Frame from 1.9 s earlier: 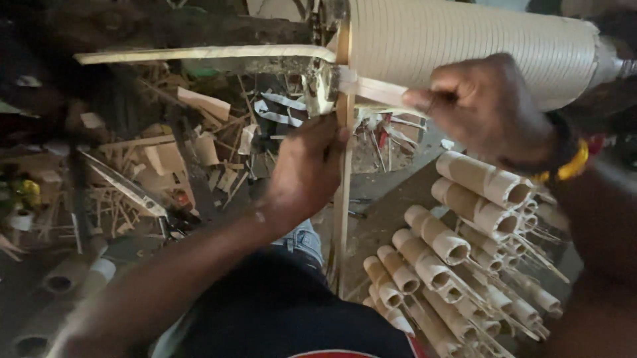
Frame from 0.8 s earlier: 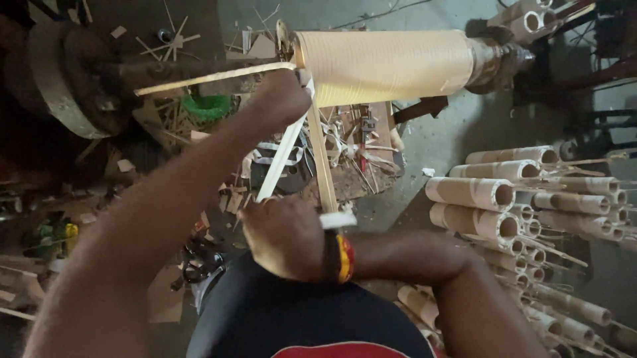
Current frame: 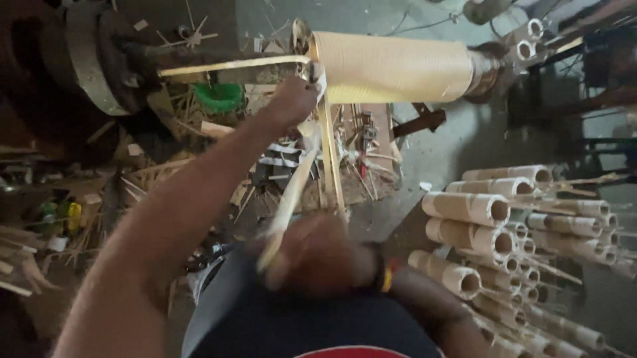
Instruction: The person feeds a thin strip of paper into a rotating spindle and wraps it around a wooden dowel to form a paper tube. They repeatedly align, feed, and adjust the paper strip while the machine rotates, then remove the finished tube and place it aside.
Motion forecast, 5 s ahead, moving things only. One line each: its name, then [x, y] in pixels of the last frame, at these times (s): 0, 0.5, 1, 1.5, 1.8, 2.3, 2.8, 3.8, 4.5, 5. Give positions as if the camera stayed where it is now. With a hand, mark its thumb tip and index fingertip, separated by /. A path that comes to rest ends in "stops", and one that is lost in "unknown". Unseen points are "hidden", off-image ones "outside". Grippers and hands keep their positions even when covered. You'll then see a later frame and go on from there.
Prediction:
white tape strip: [296, 187] [280, 164] [319, 88] [324, 110] [324, 114] [323, 108] [331, 119] [357, 129] [281, 174] [258, 191]
left hand: [321, 88]/[315, 97] [318, 91]/[308, 100] [318, 93]/[308, 100] [325, 153]/[326, 153] [372, 168]/[375, 176] [329, 145]/[330, 151] [322, 125]/[318, 132] [321, 125]/[323, 127] [320, 125]/[310, 129] [315, 158]/[321, 143]
right hand: [282, 240]/[274, 243] [359, 153]/[362, 139] [326, 101]/[323, 118] [330, 120]/[320, 130] [343, 119]/[341, 123] [335, 121]/[338, 127] [342, 126]/[359, 133] [383, 146]/[398, 154] [241, 244]/[245, 233] [347, 155]/[335, 149]

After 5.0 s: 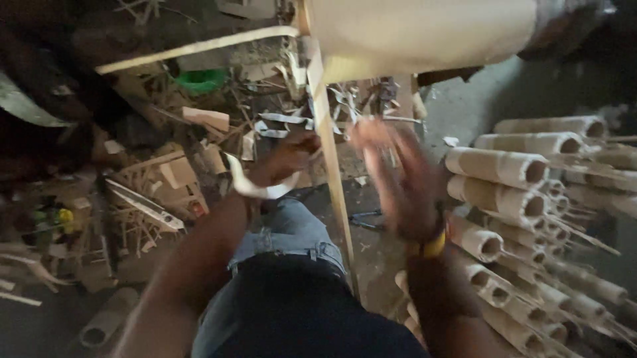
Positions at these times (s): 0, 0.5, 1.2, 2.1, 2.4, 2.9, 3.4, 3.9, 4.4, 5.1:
white tape strip: [254, 187] [338, 165] [339, 124] [324, 107] [325, 106] [319, 158] [282, 206] [304, 137] [334, 159] [347, 145]
left hand: [318, 145]/[325, 123] [302, 135]/[303, 135] [332, 146]/[326, 145] [322, 150]/[325, 147] [320, 150]/[318, 143] [322, 132]/[322, 134] [311, 142]/[306, 143] [285, 160]/[286, 163] [355, 199]/[351, 198] [304, 115]/[305, 118]
right hand: [351, 159]/[337, 148] [330, 125]/[343, 131] [340, 127]/[353, 131] [336, 161]/[329, 168] [322, 187]/[323, 179] [322, 207]/[319, 193] [396, 215]/[395, 219] [335, 122]/[327, 123] [324, 129]/[322, 127] [335, 135]/[320, 151]

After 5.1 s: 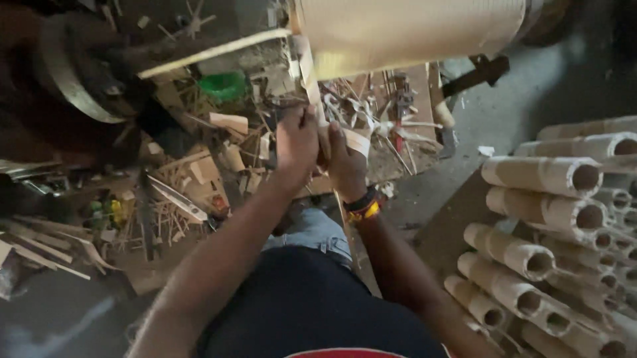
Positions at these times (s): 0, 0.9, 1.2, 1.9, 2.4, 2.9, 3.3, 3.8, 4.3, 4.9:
white tape strip: [350, 139] [312, 163] [313, 183] [315, 158] [306, 176] [357, 180] [324, 153] [336, 148] [325, 163] [329, 171]
left hand: [309, 112]/[311, 117] [322, 140]/[322, 145] [322, 141]/[323, 145] [309, 166]/[307, 171] [298, 203]/[291, 211] [388, 236]/[384, 229] [329, 172]/[328, 174] [332, 163]/[326, 166] [317, 172]/[310, 174] [334, 206]/[326, 206]
right hand: [337, 129]/[325, 145] [311, 169]/[311, 186] [321, 180]/[314, 200] [333, 156]/[330, 160] [330, 166]/[324, 167] [332, 169]/[317, 177] [332, 183]/[328, 192] [364, 188]/[344, 187] [336, 186]/[331, 193] [328, 183]/[332, 165]

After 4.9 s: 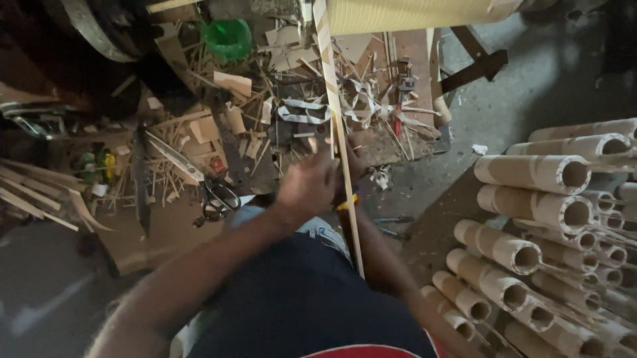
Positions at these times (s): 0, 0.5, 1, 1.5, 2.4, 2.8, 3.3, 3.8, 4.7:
white tape strip: [333, 129] [350, 167] [370, 137] [354, 129] [348, 135] [355, 137] [355, 134] [360, 144] [315, 182]
left hand: [337, 165]/[328, 166] [327, 122]/[330, 119] [345, 132]/[338, 133] [344, 133]/[338, 135] [344, 147]/[337, 148] [344, 144]/[338, 143] [345, 127]/[335, 131] [346, 132]/[344, 131] [347, 152]/[348, 134]
right hand: [330, 147]/[335, 130] [334, 144]/[338, 133] [399, 145]/[393, 135] [402, 142]/[416, 136] [348, 140]/[353, 140] [368, 139]/[379, 146] [366, 139]/[383, 142] [368, 157]/[381, 166] [288, 234]/[295, 232]

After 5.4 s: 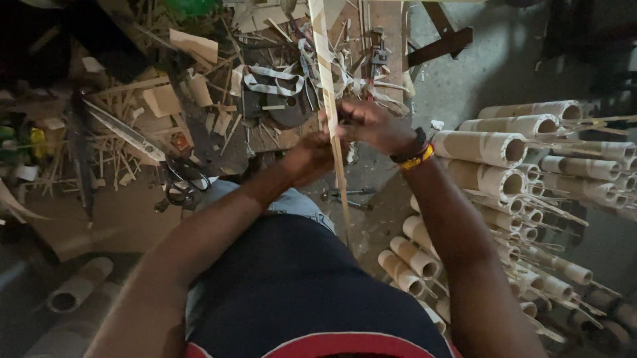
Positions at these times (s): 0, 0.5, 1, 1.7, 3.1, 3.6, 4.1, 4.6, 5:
white tape strip: [324, 121] [329, 135] [346, 138] [345, 137] [347, 146] [330, 156] [314, 164] [313, 148] [315, 159]
left hand: [335, 131]/[349, 136] [328, 113]/[319, 118] [334, 131]/[322, 134] [326, 133]/[319, 114] [334, 147]/[330, 145] [327, 149]/[330, 144] [320, 154]/[312, 152] [302, 153]/[295, 151] [316, 152]/[309, 152]
right hand: [341, 131]/[324, 117] [336, 141]/[348, 142] [357, 147]/[364, 146] [354, 146]/[343, 133] [358, 160]/[361, 164] [323, 181]/[326, 176] [318, 212]/[320, 210] [337, 145]/[327, 142] [323, 155]/[320, 158]

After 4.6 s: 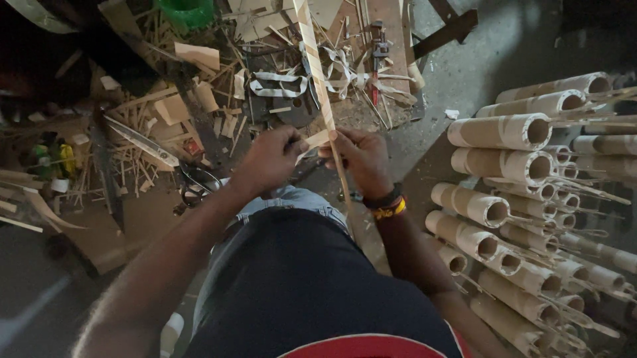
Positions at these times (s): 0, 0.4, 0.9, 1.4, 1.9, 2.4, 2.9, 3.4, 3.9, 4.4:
white tape strip: [316, 140] [317, 150] [353, 151] [325, 136] [323, 152] [323, 149] [322, 152] [321, 153] [326, 151] hidden
left hand: [305, 146]/[298, 145] [318, 142]/[311, 144] [315, 124]/[312, 122] [327, 139]/[322, 140] [316, 157]/[323, 151] [319, 154]/[318, 153] [321, 155]/[315, 155] [314, 159]/[312, 156] [317, 161]/[313, 161] [333, 157]/[328, 159]
right hand: [338, 135]/[329, 133] [326, 146]/[323, 150] [341, 141]/[321, 154] [333, 147]/[321, 157] [325, 158]/[320, 171] [336, 152]/[336, 145] [330, 159]/[332, 154] [332, 157]/[337, 150] [364, 140]/[363, 122] [201, 53]/outside

